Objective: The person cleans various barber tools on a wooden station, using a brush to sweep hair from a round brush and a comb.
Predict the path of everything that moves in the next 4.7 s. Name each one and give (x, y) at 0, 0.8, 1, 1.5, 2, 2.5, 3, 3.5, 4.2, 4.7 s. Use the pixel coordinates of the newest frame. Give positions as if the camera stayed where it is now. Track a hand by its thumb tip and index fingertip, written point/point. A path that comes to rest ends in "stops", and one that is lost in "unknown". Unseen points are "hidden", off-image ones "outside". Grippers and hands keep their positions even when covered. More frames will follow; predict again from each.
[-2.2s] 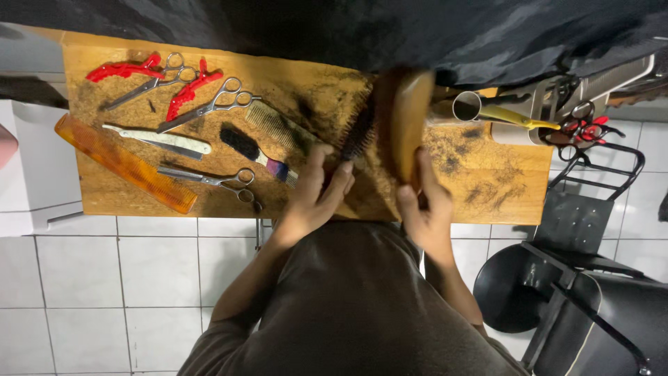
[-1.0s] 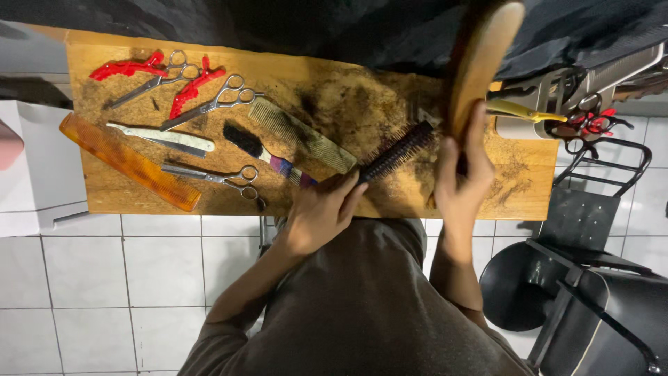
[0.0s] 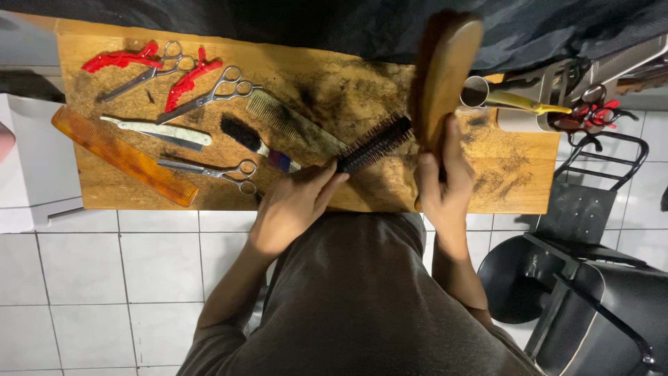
wooden cleaning brush: (445, 86) (409, 122) (354, 135) (337, 182) (451, 108) (436, 100) (359, 152) (403, 127) (346, 188) (429, 109)
round hairbrush with red handle: (360, 157) (342, 139) (375, 129) (349, 135) (354, 150) (370, 160) (378, 131) (352, 137) (356, 135) (367, 156)
left hand: (340, 186)/(332, 162) (329, 169)/(328, 178) (343, 172)/(339, 174) (331, 178)/(331, 173) (344, 183)/(342, 193) (353, 192)/(351, 186) (338, 170)/(342, 178) (330, 171)/(350, 169) (336, 174)/(343, 176) (347, 183)/(355, 180)
right hand: (432, 153)/(459, 119) (414, 175)/(423, 136) (379, 184)/(386, 151) (371, 211)/(369, 188) (444, 162)/(465, 130) (428, 153)/(446, 124) (383, 190)/(386, 164) (415, 164)/(424, 137) (388, 206)/(390, 188) (435, 161)/(454, 132)

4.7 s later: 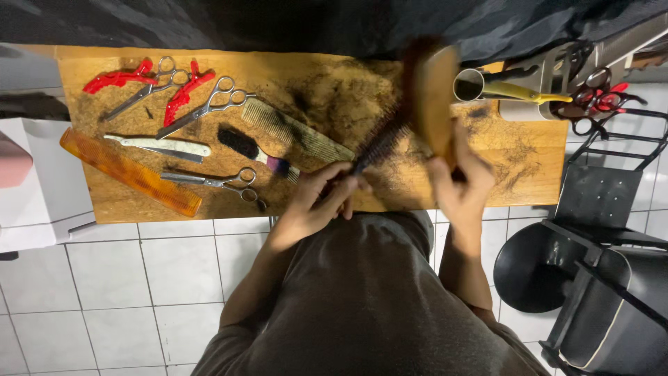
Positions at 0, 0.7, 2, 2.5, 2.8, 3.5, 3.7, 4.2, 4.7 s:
wooden cleaning brush: (433, 102) (464, 93) (458, 102) (417, 118) (423, 107) (392, 132) (459, 103) (474, 101) (414, 110)
round hairbrush with red handle: (371, 154) (362, 136) (362, 148) (356, 156) (368, 164) (342, 154) (336, 151) (360, 159) (356, 164)
left hand: (351, 182)/(360, 178) (346, 173)/(351, 164) (350, 180)/(343, 166) (358, 178)/(346, 154) (382, 174)/(373, 130) (344, 163)/(350, 130) (338, 162)/(337, 120) (367, 178)/(355, 135) (367, 175)/(355, 132)
right hand: (442, 155)/(461, 124) (455, 156)/(470, 123) (457, 158)/(477, 122) (420, 170)/(437, 133) (414, 166)/(430, 126) (404, 162)/(423, 131) (436, 156)/(465, 122) (395, 158)/(428, 134) (385, 160)/(418, 135)

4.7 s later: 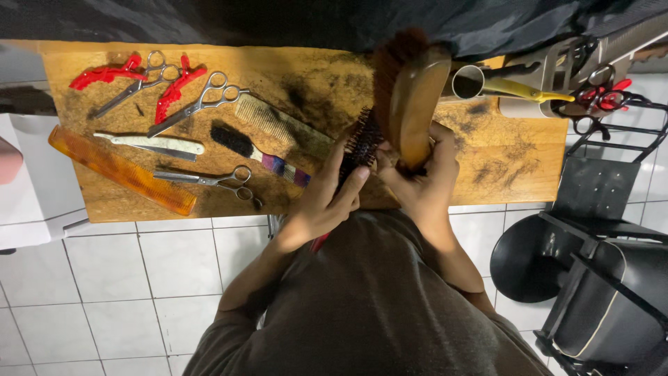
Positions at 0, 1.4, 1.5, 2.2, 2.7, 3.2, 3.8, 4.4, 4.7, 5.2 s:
wooden cleaning brush: (413, 102) (396, 150) (398, 148) (480, 118) (420, 132) (452, 147) (451, 112) (446, 70) (354, 193) (387, 140)
round hairbrush with red handle: (354, 159) (354, 171) (356, 171) (364, 154) (357, 156) (373, 152) (344, 142) (352, 142) (344, 140) (340, 138)
left hand: (365, 170)/(352, 125) (372, 178)/(369, 146) (372, 177)/(365, 141) (365, 172)/(361, 130) (370, 167)/(352, 129) (375, 169)/(364, 124) (333, 139)/(346, 134) (347, 156)/(361, 129) (320, 139)/(328, 121) (336, 144)/(341, 107)
right hand: (383, 154)/(417, 128) (386, 167)/(427, 144) (392, 162)/(425, 146) (400, 162)/(406, 151) (388, 160)/(421, 151) (389, 158)/(406, 150) (406, 152)/(426, 134) (427, 135)/(447, 100) (384, 208)/(393, 171) (398, 174)/(408, 139)

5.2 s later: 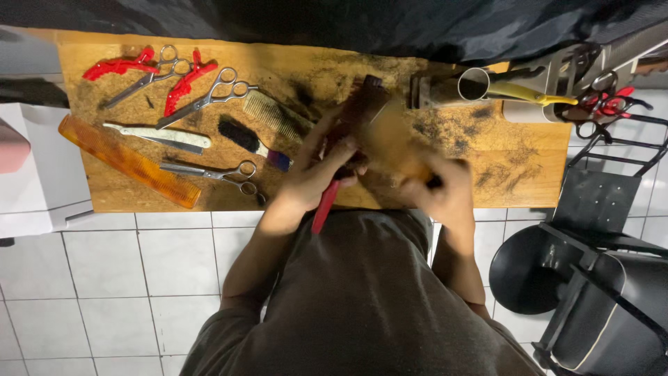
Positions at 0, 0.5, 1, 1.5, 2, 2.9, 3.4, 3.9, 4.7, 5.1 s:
wooden cleaning brush: (394, 144) (439, 91) (355, 215) (368, 209) (438, 148) (529, 183) (539, 178) (521, 175) (461, 156) (387, 134)
round hairbrush with red handle: (348, 141) (362, 145) (307, 94) (341, 112) (415, 124) outside (666, 65) (643, 62) (633, 59) (633, 59)
left hand: (344, 146)/(349, 111) (341, 135)/(354, 100) (271, 66)/(324, 39) (321, 74)/(370, 87) (395, 126)/(411, 115) (591, 94)/(613, 40) (587, 94)/(600, 58) (559, 96)/(580, 22) (397, 187)/(393, 153) (347, 194)/(338, 164)
right hand: (403, 178)/(415, 144) (426, 144)/(434, 118) (388, 229)/(387, 193) (394, 223)/(391, 192) (431, 204)/(423, 187) (500, 217)/(484, 195) (512, 209)/(494, 188) (493, 212)/(477, 192) (438, 197)/(438, 188) (372, 186)/(393, 168)

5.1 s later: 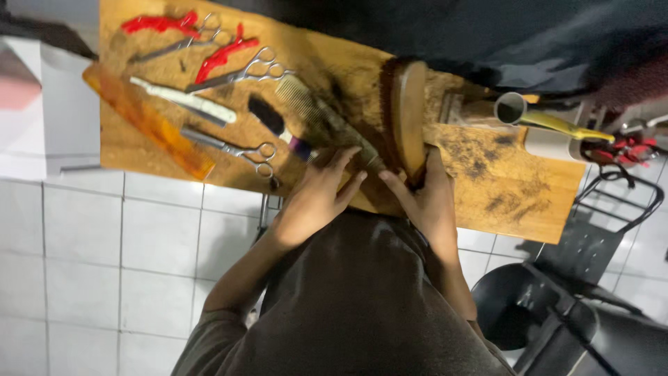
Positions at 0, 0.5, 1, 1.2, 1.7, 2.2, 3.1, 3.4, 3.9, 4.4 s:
wooden cleaning brush: (407, 121) (361, 119) (362, 124) (381, 123) (415, 137) (405, 188) (394, 172) (403, 142) (370, 208) (410, 169)
cream comb: (328, 120) (328, 120) (315, 103) (330, 98) (354, 96) (377, 117) (366, 142) (372, 156) (378, 139) (383, 138)
left hand: (363, 175)/(357, 146) (364, 172)/(352, 145) (365, 166)/(361, 143) (354, 154)/(346, 132) (360, 133)/(364, 111) (351, 159)/(359, 132) (346, 158)/(359, 160) (347, 162)/(364, 166) (357, 184)/(359, 148) (373, 175)/(375, 160)
right hand: (388, 170)/(409, 155) (384, 156)/(400, 124) (389, 161)/(403, 133) (385, 165)/(413, 135) (398, 172)/(436, 149) (435, 213)/(443, 178) (425, 200)/(436, 176) (422, 186)/(435, 164) (408, 228)/(411, 198) (433, 196)/(445, 167)

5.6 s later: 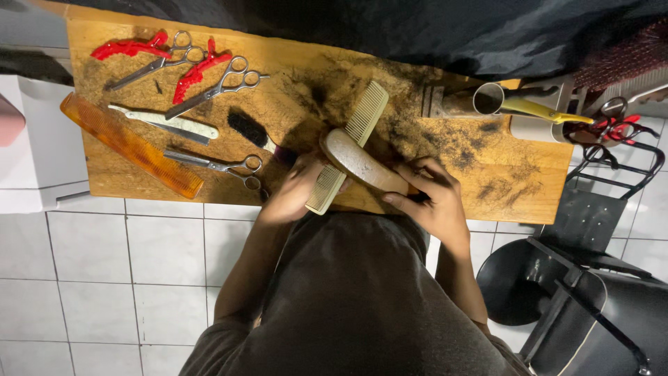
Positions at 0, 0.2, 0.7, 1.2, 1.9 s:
wooden cleaning brush: (363, 165) (362, 166) (363, 163) (366, 161) (355, 190)
left hand: (330, 180)/(335, 164) (333, 177)/(336, 168) (325, 155)/(341, 163) (336, 166)/(342, 167) (328, 152)/(336, 140)
right hand: (386, 199)/(398, 166) (385, 200)/(396, 167) (385, 200)/(396, 167) (387, 199)/(397, 167) (385, 215)/(388, 189)

